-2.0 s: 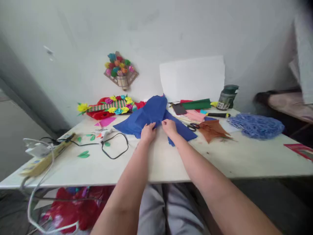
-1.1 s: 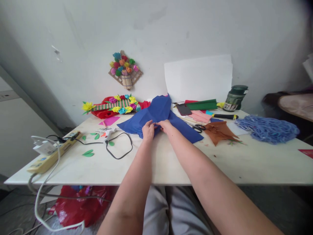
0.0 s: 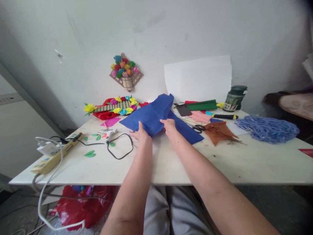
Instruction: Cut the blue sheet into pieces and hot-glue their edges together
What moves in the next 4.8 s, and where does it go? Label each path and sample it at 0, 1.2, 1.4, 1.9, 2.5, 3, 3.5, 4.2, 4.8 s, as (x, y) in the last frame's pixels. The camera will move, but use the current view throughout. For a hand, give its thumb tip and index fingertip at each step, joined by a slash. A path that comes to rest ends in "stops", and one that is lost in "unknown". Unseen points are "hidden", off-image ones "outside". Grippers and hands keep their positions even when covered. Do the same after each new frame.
large blue sheet: (156, 116) (155, 113) (155, 113) (155, 113) (156, 112) stops
left hand: (139, 122)/(131, 127) (142, 119)/(139, 119) (142, 119)/(140, 119) (143, 118)/(141, 119) (134, 118)/(140, 120) (142, 120)/(143, 122) (132, 123)/(135, 125) (138, 122)/(141, 124) (139, 119)/(141, 124)

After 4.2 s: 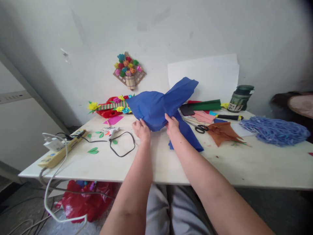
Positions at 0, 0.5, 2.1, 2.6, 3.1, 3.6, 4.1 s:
left hand: (140, 120)/(144, 123) (141, 117)/(144, 123) (154, 120)/(157, 120) (147, 120)/(146, 119) (149, 120)/(148, 119) (145, 119)/(144, 117) (149, 120)/(147, 117)
right hand: (165, 114)/(168, 118) (165, 115)/(168, 119) (157, 117)/(161, 123) (167, 110)/(165, 115) (153, 122)/(153, 111) (158, 118)/(157, 113) (162, 112)/(162, 120)

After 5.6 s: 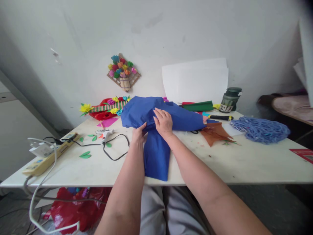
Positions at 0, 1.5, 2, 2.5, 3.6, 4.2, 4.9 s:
left hand: (147, 123)/(144, 122) (146, 123)/(144, 120) (144, 126)/(142, 124) (144, 125)/(142, 121) (142, 123)/(139, 120) (141, 121)/(138, 119) (148, 124)/(146, 119)
right hand: (155, 117)/(153, 111) (165, 104)/(166, 106) (165, 104)/(166, 106) (164, 111)/(165, 111) (156, 122)/(154, 116) (158, 126)/(157, 115) (158, 124)/(158, 113)

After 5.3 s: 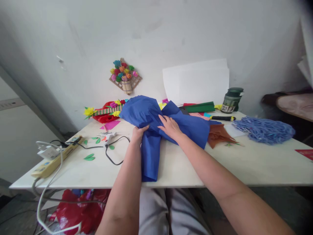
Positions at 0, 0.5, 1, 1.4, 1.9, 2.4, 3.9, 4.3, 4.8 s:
large blue sheet: (154, 122) (157, 115) (154, 117) (152, 116) (147, 118) (141, 114) (159, 125) stops
left hand: (150, 125)/(148, 123) (160, 119)/(159, 125) (156, 119)/(156, 124) (154, 119)/(151, 127) (144, 118)/(142, 126) (136, 112)/(134, 120) (158, 122)/(156, 124) (159, 123)/(157, 125) (158, 123)/(152, 127)
right hand: (159, 126)/(159, 115) (162, 124)/(162, 113) (158, 126)/(157, 117) (155, 127)/(156, 116) (157, 134)/(156, 118) (161, 129)/(167, 112) (171, 120)/(172, 117) (172, 121)/(172, 119) (170, 120)/(169, 120)

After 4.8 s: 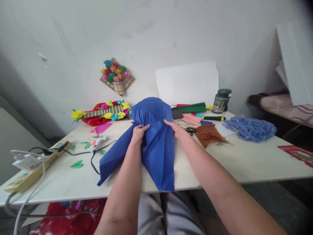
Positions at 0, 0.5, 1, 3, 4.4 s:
large blue sheet: (153, 129) (153, 128) (151, 124) (153, 121) (153, 118)
left hand: (151, 125)/(146, 129) (152, 125)/(145, 130) (152, 126)/(146, 131) (146, 128)/(142, 128) (117, 116)/(115, 113)
right hand: (164, 121)/(163, 122) (167, 122)/(171, 118) (153, 127)/(154, 122) (166, 117)/(170, 122) (165, 117)/(169, 121)

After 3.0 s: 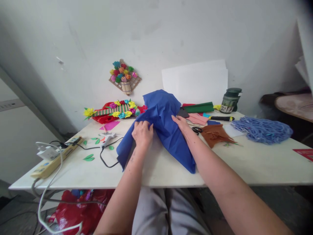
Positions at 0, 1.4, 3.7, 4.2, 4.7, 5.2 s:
large blue sheet: (159, 119) (159, 116) (157, 124) (156, 125) (154, 127) (150, 133)
left hand: (152, 126)/(149, 126) (125, 114)/(123, 111) unknown
right hand: (172, 116)/(175, 121) (171, 115)/(175, 120) (166, 118)/(169, 122) (163, 118)/(165, 123) (162, 124)/(164, 124) (165, 126)/(166, 122)

